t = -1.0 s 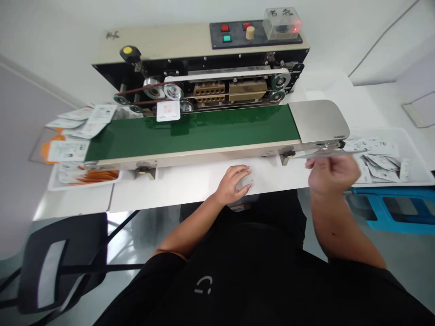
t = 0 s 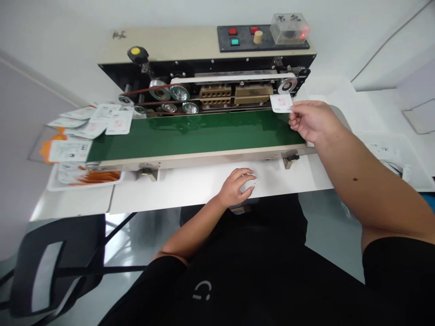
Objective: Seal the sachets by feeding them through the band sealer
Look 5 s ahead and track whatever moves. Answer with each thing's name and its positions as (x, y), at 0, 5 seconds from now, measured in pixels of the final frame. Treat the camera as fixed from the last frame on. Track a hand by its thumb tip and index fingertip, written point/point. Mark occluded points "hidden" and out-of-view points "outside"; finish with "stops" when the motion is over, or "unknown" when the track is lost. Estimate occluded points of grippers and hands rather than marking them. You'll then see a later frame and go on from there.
white sachet: (281, 102) (105, 120)
left hand: (253, 188)/(256, 179) (265, 190)/(265, 183)
right hand: (285, 109)/(293, 107) (332, 164)/(340, 163)

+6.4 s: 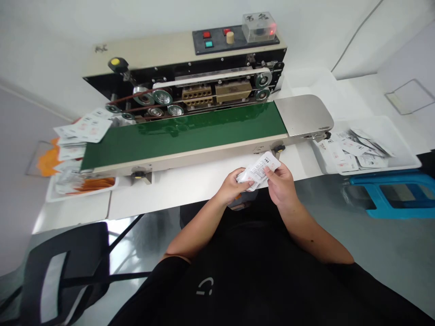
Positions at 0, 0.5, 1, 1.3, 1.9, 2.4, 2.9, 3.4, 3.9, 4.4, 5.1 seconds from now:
bunch of white sachets: (251, 178) (243, 171) (245, 173) (246, 174) (241, 169) (237, 164) (233, 165) (236, 166) stops
white sachet: (263, 167) (278, 148) (278, 96) (270, 92) (88, 140) stops
white sachet: hidden hidden hidden hidden hidden hidden (244, 164) (274, 110) (263, 95) (92, 132) (92, 132)
left hand: (256, 182)/(252, 174) (244, 176)/(241, 170) (246, 179)/(243, 172) (247, 179)/(244, 174) (241, 174)/(239, 168) (244, 172)/(235, 162) (243, 174)/(237, 161) (240, 172)/(236, 163) stops
right hand: (264, 167)/(266, 165) (285, 146)/(284, 146) (291, 99)/(291, 99) (281, 94)/(282, 96) (274, 123)/(275, 121) (244, 170)/(249, 166) (248, 163)/(249, 162) (287, 121)/(295, 108) (273, 101)/(277, 101) (262, 143)/(263, 138) (241, 177)/(243, 168)

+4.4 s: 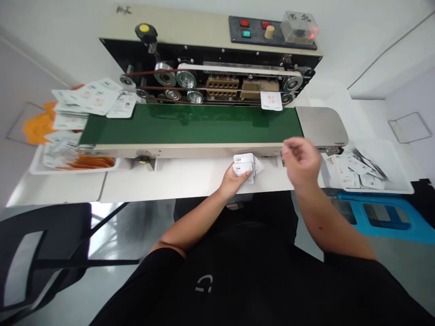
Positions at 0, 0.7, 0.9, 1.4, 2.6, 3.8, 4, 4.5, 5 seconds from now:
white sachet: hidden (247, 170) (253, 168) (323, 132) (121, 103) stops
white sachet: hidden hidden hidden hidden hidden (285, 154) (317, 114) (295, 101) (121, 105)
right hand: (283, 148)/(284, 143) (250, 178)/(252, 169) (252, 176)/(254, 172) (317, 137)/(320, 134) (285, 153)/(284, 150) (293, 154)/(290, 158) (312, 125)/(321, 119) (296, 109)/(304, 100) unknown

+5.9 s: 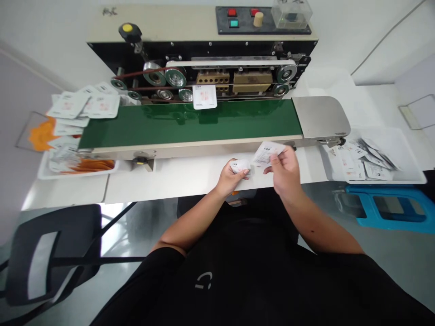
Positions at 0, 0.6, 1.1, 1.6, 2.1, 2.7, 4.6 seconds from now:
white sachet: (268, 154) (309, 95) (291, 89) (262, 94) stops
white sachet: hidden hidden hidden (240, 163) (249, 165) (317, 90) (127, 109)
left hand: (249, 171)/(240, 167) (249, 170)/(241, 166) (249, 170)/(241, 167) (243, 165)/(241, 161) (251, 171)/(249, 165) stops
right hand: (270, 154)/(271, 151) (311, 105)/(310, 101) (294, 95)/(294, 95) (280, 136)/(279, 138) (254, 173)/(253, 174) (311, 104)/(312, 104) (369, 157)/(381, 148)

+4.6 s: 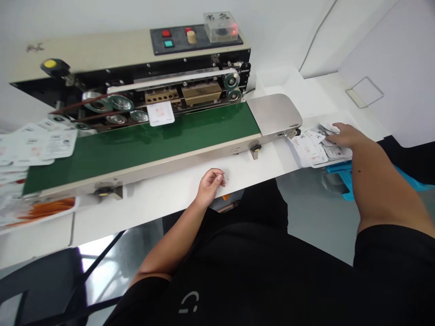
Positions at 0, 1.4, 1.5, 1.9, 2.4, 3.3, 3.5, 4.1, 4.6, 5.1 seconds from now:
bunch of white sachets: (329, 130) (320, 135) (309, 138) (271, 162) (239, 177) (237, 177) (237, 176) (228, 175) (221, 174) (220, 173)
white sachet: hidden hidden hidden hidden hidden hidden (237, 179) (242, 172) (248, 148) (245, 102)
left hand: (222, 176)/(222, 175) (261, 178)/(257, 170) (265, 177)/(260, 167) (254, 177)/(251, 173) (238, 180)/(235, 176) (231, 176)/(233, 164) (233, 179)/(230, 164) (234, 177)/(229, 167) (222, 177)/(216, 167) (220, 176)/(215, 166)
right hand: (327, 141)/(333, 132) (325, 131)/(335, 126) (314, 137)/(322, 132) (279, 162)/(283, 152) unknown

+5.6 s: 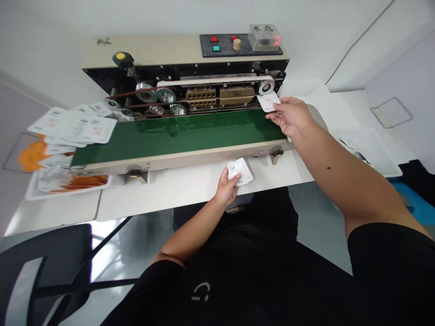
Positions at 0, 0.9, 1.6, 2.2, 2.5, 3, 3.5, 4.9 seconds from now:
white sachet: (269, 101) (102, 128) stops
white sachet: hidden (245, 170) (288, 111) (270, 102) (255, 104) stops
white sachet: hidden hidden hidden hidden hidden (239, 170) (244, 171) (254, 104)
right hand: (270, 106)/(274, 103) (249, 178)/(250, 172) (294, 115)/(299, 113) (273, 106)/(277, 104) (269, 106)/(273, 104) (245, 178)/(248, 172) (250, 174)/(252, 176) (269, 106)/(279, 114)

